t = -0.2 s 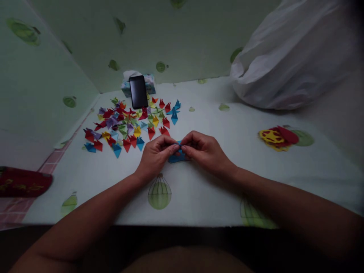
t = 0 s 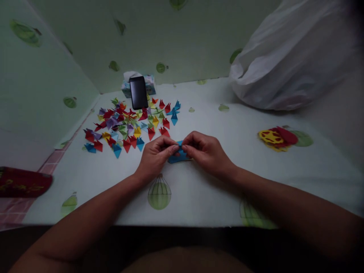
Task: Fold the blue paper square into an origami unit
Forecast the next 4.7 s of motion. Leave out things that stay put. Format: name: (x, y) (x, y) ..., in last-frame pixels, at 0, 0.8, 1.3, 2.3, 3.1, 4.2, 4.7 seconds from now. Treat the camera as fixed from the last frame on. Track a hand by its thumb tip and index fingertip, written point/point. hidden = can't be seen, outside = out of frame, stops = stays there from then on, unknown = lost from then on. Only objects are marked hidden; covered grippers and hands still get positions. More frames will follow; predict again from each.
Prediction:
left hand: (182, 147)/(177, 147) (180, 145)/(177, 150) (180, 145)/(176, 147) (183, 150)/(178, 145) (178, 148)/(177, 144) (182, 150)/(177, 146) (175, 142)/(175, 142)

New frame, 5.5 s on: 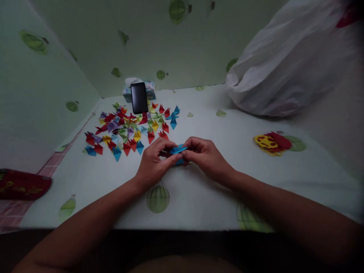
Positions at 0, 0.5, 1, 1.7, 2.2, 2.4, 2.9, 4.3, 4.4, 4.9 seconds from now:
left hand: (183, 156)/(179, 151) (178, 152)/(175, 153) (176, 152)/(173, 155) (176, 151)/(172, 152) (174, 148)/(170, 149) (175, 148)/(170, 150) (176, 151)/(170, 151) (179, 150)/(174, 155) (179, 150)/(175, 155) (176, 148)/(172, 153)
right hand: (180, 154)/(185, 154) (179, 155)/(181, 155) (179, 152)/(182, 153) (182, 151)/(184, 151) (187, 144)/(187, 149) (182, 146)/(182, 149) (183, 150)/(186, 157) (183, 143)/(186, 154) (179, 147)/(184, 156) (185, 141)/(184, 150)

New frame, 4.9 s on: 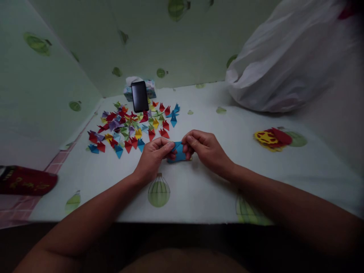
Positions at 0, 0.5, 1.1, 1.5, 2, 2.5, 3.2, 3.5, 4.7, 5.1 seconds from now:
folded blue origami paper: (177, 146) (178, 146) (178, 147) (177, 148) (175, 156) (176, 154) (176, 153) (177, 153) (176, 151) (177, 146)
right hand: (184, 137)/(184, 145) (181, 141)/(183, 149) (181, 139)/(186, 151) (179, 152)/(183, 156) (174, 156)/(179, 162) (177, 153)/(183, 161) (177, 153)/(182, 160) (177, 152)/(182, 160) (174, 157)/(179, 164) (177, 149)/(182, 161)

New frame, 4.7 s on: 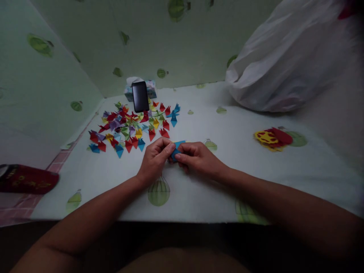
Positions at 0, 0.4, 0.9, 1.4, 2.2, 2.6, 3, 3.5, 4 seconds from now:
folded blue origami paper: (176, 150) (177, 145) (178, 148) (179, 150) (179, 148) (180, 147) (179, 148) (178, 146) (174, 143)
left hand: (176, 145)/(172, 152) (179, 144)/(175, 152) (181, 149)/(178, 153) (185, 156)/(180, 158) (184, 150)/(175, 156) (184, 151)/(178, 157) (182, 151)/(173, 157) (181, 148)/(171, 156) (174, 141)/(170, 150)
right hand: (174, 156)/(179, 163) (177, 148)/(182, 160) (176, 146)/(184, 153) (175, 148)/(184, 154) (178, 146)/(186, 155) (180, 146)/(189, 159) (179, 147)/(188, 160) (180, 144)/(186, 156) (182, 137)/(189, 152)

